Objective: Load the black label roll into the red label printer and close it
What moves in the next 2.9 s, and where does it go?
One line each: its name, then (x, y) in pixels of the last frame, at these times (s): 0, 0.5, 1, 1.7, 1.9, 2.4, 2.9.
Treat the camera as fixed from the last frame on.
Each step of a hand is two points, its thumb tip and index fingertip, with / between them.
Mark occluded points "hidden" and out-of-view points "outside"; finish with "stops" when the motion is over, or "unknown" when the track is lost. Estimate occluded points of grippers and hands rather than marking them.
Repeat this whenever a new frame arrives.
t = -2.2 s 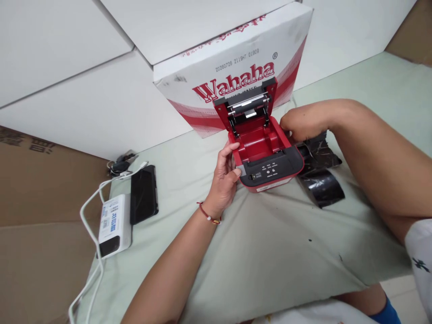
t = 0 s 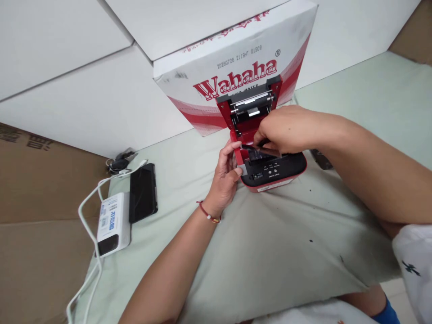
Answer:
black label roll with long tail: (262, 152) (267, 162) stops
left hand: (241, 169)/(240, 144) (242, 168)/(240, 144) (229, 163)/(222, 132) (239, 169)/(234, 142) (239, 169)/(234, 141) (241, 169)/(234, 143) (243, 170)/(227, 134)
right hand: (269, 147)/(262, 149) (258, 114)/(248, 123) (258, 120)/(270, 133) (269, 138)/(288, 147) (262, 149)/(282, 157) (264, 171)/(277, 172) unknown

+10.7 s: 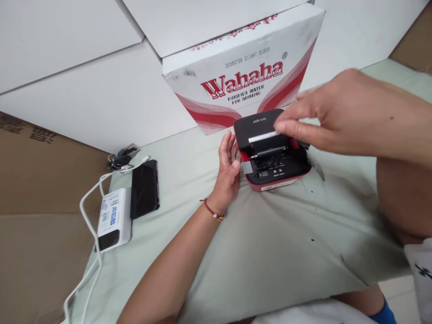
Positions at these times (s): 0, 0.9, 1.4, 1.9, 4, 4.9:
left hand: (234, 163)/(229, 132) (243, 167)/(243, 145) (245, 169)/(229, 132) (247, 169)/(231, 132) (248, 167)/(245, 141) (248, 168)/(245, 141)
right hand: (279, 126)/(288, 139) (273, 134)/(288, 143) unknown

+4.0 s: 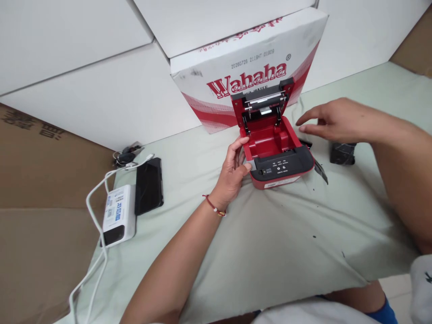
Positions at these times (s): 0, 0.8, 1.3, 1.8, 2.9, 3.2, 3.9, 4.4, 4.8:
black label roll with long tail: (313, 157) hidden hidden (275, 159) stops
left hand: (251, 165)/(248, 139) (251, 165)/(248, 140) (251, 165)/(247, 139) (252, 165)/(248, 139) (251, 166)/(248, 139) (247, 164)/(238, 133) (246, 165)/(251, 148) (254, 165)/(237, 132) (254, 166)/(236, 133)

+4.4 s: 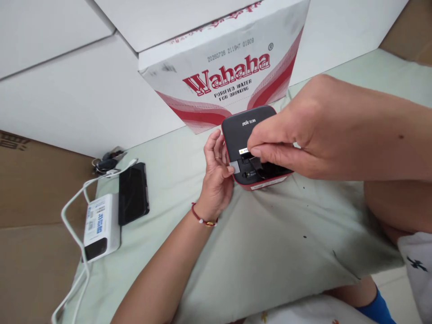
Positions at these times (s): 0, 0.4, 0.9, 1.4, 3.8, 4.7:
black label roll with short tail: (324, 157) (324, 157) (324, 157) (324, 157) (274, 149) (262, 150)
black label roll with long tail: (271, 169) (271, 169) (271, 169) (262, 157) (309, 169) (309, 169)
left hand: (239, 167)/(220, 132) (240, 168)/(219, 134) (239, 166)/(220, 137) (237, 168)/(226, 144) (230, 155)/(231, 165) (230, 156)/(230, 164)
right hand: (252, 147)/(271, 158) (271, 148)/(288, 158) (289, 143)/(301, 158) (258, 142)/(253, 144) (267, 142)/(260, 138) (258, 138)/(253, 144)

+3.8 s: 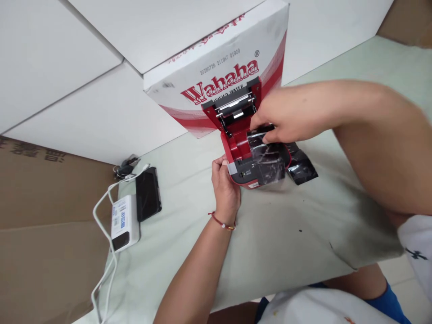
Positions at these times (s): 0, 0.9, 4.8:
black label roll with short tail: (265, 148) (254, 150) (294, 93)
left hand: (224, 157)/(228, 165) (224, 157)/(227, 165) (233, 167)/(224, 153)
right hand: (258, 142)/(253, 138) (249, 139)/(247, 145) (303, 82)/(299, 81)

